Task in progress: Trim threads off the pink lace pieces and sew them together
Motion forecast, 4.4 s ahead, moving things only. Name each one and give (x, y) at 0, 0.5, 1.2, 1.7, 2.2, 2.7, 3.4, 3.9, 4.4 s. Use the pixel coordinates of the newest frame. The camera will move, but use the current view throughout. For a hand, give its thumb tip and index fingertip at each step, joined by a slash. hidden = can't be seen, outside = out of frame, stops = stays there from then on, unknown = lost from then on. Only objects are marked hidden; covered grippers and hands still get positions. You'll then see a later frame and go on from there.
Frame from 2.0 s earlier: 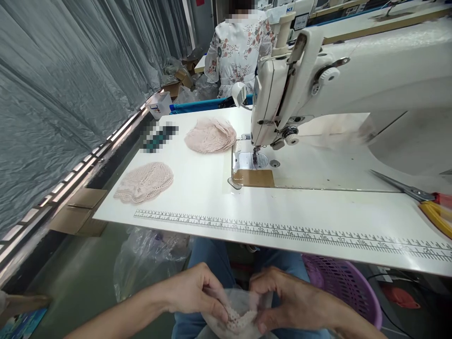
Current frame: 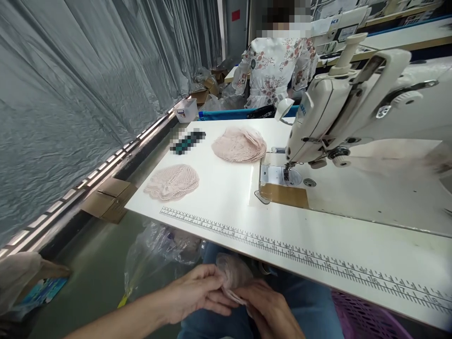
pink lace piece: (233, 278) (263, 322) outside outside outside outside (275, 332) (272, 338) outside
left hand: (230, 276)/(224, 283) (258, 338)/(249, 316) (251, 319)/(245, 338) (253, 331)/outside outside/(258, 318) (262, 312)/(281, 328) (257, 326)/(246, 323) outside/(265, 315) (256, 337)/outside
right hand: (240, 297)/(228, 297) (270, 331)/(262, 312) (275, 330)/(269, 329) outside (283, 330)/outside outside (300, 320)/outside (285, 325)/outside (290, 336)/outside

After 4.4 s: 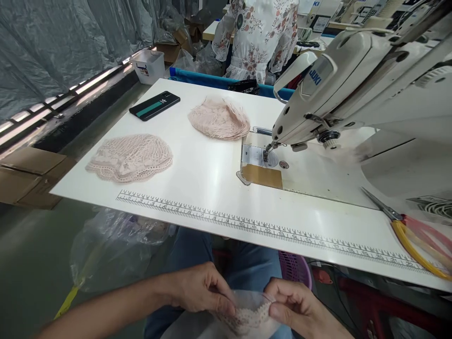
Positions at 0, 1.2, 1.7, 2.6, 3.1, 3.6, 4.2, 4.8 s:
pink lace piece: (251, 317) (244, 326) (244, 322) (249, 319) (250, 313) (243, 319) (244, 323) (244, 326)
pink lace piece with sheer mesh: (194, 329) outside outside (196, 331) (204, 329) hidden hidden hidden
left hand: (241, 316)/(242, 319) outside/(233, 310) (222, 326)/(230, 321) outside/(239, 320) (249, 337)/(242, 324) (239, 336)/(229, 330) outside/(225, 330) outside/(227, 335)

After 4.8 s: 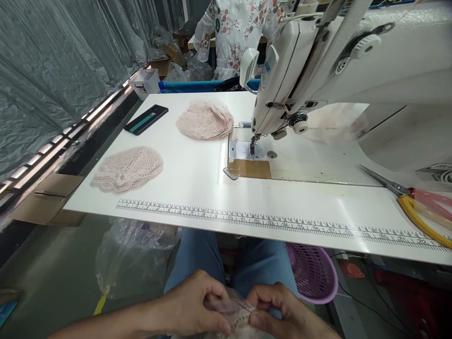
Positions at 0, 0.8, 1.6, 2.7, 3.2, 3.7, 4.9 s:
left hand: (234, 337)/(225, 326) (235, 337)/(234, 329) (241, 338)/(233, 330) outside/(238, 327) outside/(238, 330) outside/(236, 329) (247, 324)/(242, 321)
right hand: (246, 313)/(253, 325) (245, 316)/(246, 317) (241, 306)/(244, 320) (257, 318)/(260, 320) (249, 318)/(252, 322) (251, 324)/(253, 324) (251, 316)/(259, 330)

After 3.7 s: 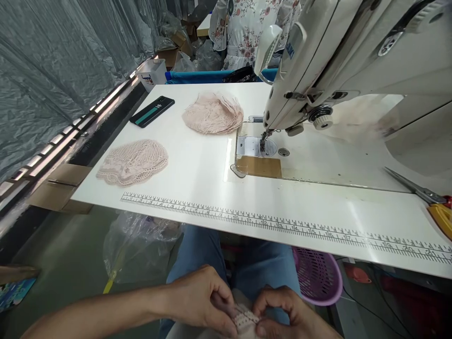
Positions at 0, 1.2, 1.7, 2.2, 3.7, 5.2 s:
pink lace piece: (244, 320) (246, 321) (246, 315) (249, 309) (246, 322) (240, 314)
pink lace piece with sheer mesh: (201, 332) (204, 332) (206, 329) (208, 326) (207, 332) (179, 329)
left hand: outside/(236, 329) (249, 327)/(244, 322) outside (254, 327)/(250, 316) (246, 330)/(250, 326) outside/(228, 326)
right hand: (253, 327)/(255, 326) (253, 319)/(261, 333) unknown

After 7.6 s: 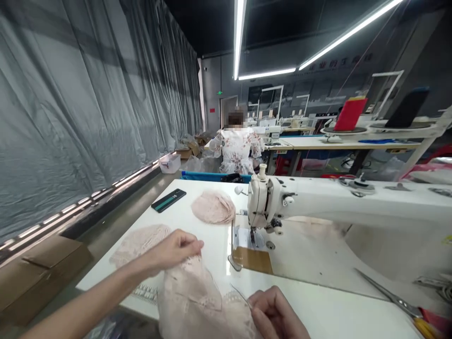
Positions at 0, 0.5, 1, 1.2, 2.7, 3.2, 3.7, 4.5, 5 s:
pink lace piece: (192, 281) (167, 233) stops
left hand: (206, 242)/(190, 259) outside/(261, 310) outside outside outside outside outside outside outside

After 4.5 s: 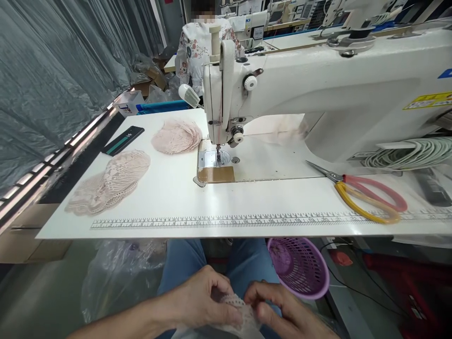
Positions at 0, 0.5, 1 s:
pink lace piece with sheer mesh: (237, 318) (232, 309) (190, 210)
left hand: (245, 325)/(224, 319) (242, 334)/(227, 318) (211, 192)/(195, 184)

